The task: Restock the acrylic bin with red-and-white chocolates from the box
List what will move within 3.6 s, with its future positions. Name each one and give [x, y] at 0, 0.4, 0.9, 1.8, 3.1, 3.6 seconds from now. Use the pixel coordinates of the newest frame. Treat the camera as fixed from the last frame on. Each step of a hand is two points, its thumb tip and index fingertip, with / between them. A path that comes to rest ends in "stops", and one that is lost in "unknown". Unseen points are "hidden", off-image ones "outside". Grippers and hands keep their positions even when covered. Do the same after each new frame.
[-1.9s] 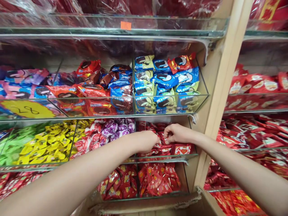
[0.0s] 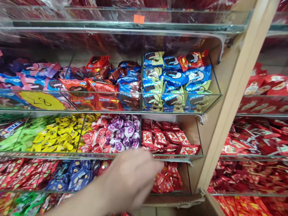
red-and-white chocolate packet: hidden hidden [146, 215] [154, 184] [168, 169] hidden

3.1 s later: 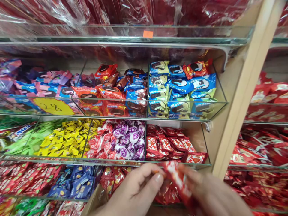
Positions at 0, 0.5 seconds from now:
left hand: [162, 177]/[168, 178] [165, 141]/[166, 136]
right hand: [190, 183]/[179, 168] [179, 128]/[176, 126]

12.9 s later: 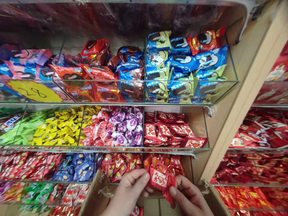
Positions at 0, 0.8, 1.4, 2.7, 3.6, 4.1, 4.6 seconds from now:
small stack of red-and-white chocolate packets: [160, 179] [162, 180] [164, 184] [161, 202] [160, 203] [149, 209] outside
red-and-white chocolate packet: hidden hidden hidden hidden [161, 135] [162, 141] [151, 181]
left hand: [152, 175]/[153, 181] [150, 173]/[149, 179] [155, 183]/[149, 185] [156, 210]/[159, 190] [156, 209]/[159, 200] [149, 183]/[160, 194] [148, 177]/[152, 188]
right hand: [171, 189]/[172, 199] [176, 188]/[176, 193] [176, 192]/[180, 198] [172, 210]/[160, 199] [160, 134]/[158, 131] [172, 157]/[160, 145] [178, 184]/[162, 174]

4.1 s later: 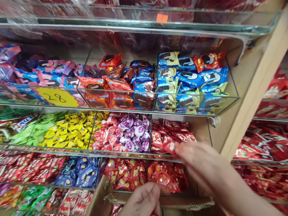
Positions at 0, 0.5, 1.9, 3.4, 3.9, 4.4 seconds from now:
small stack of red-and-white chocolate packets: [160, 215] outside [146, 212] hidden hidden outside
red-and-white chocolate packet: [171, 148] [163, 186] [158, 181] hidden hidden hidden
left hand: [160, 188]/[169, 201] [160, 181]/[162, 194] [151, 179]/[150, 201] unknown
right hand: [181, 164]/[170, 151] [189, 190]/[172, 179] [171, 139]/[167, 140] [174, 144]/[175, 144] [171, 143]/[174, 141] outside

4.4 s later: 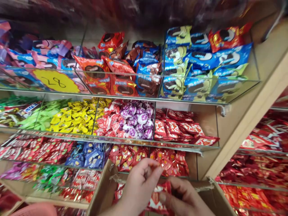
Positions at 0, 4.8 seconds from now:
small stack of red-and-white chocolate packets: [158, 199] [165, 177]
right hand: [158, 200]/[161, 202] [192, 208]/[173, 194]

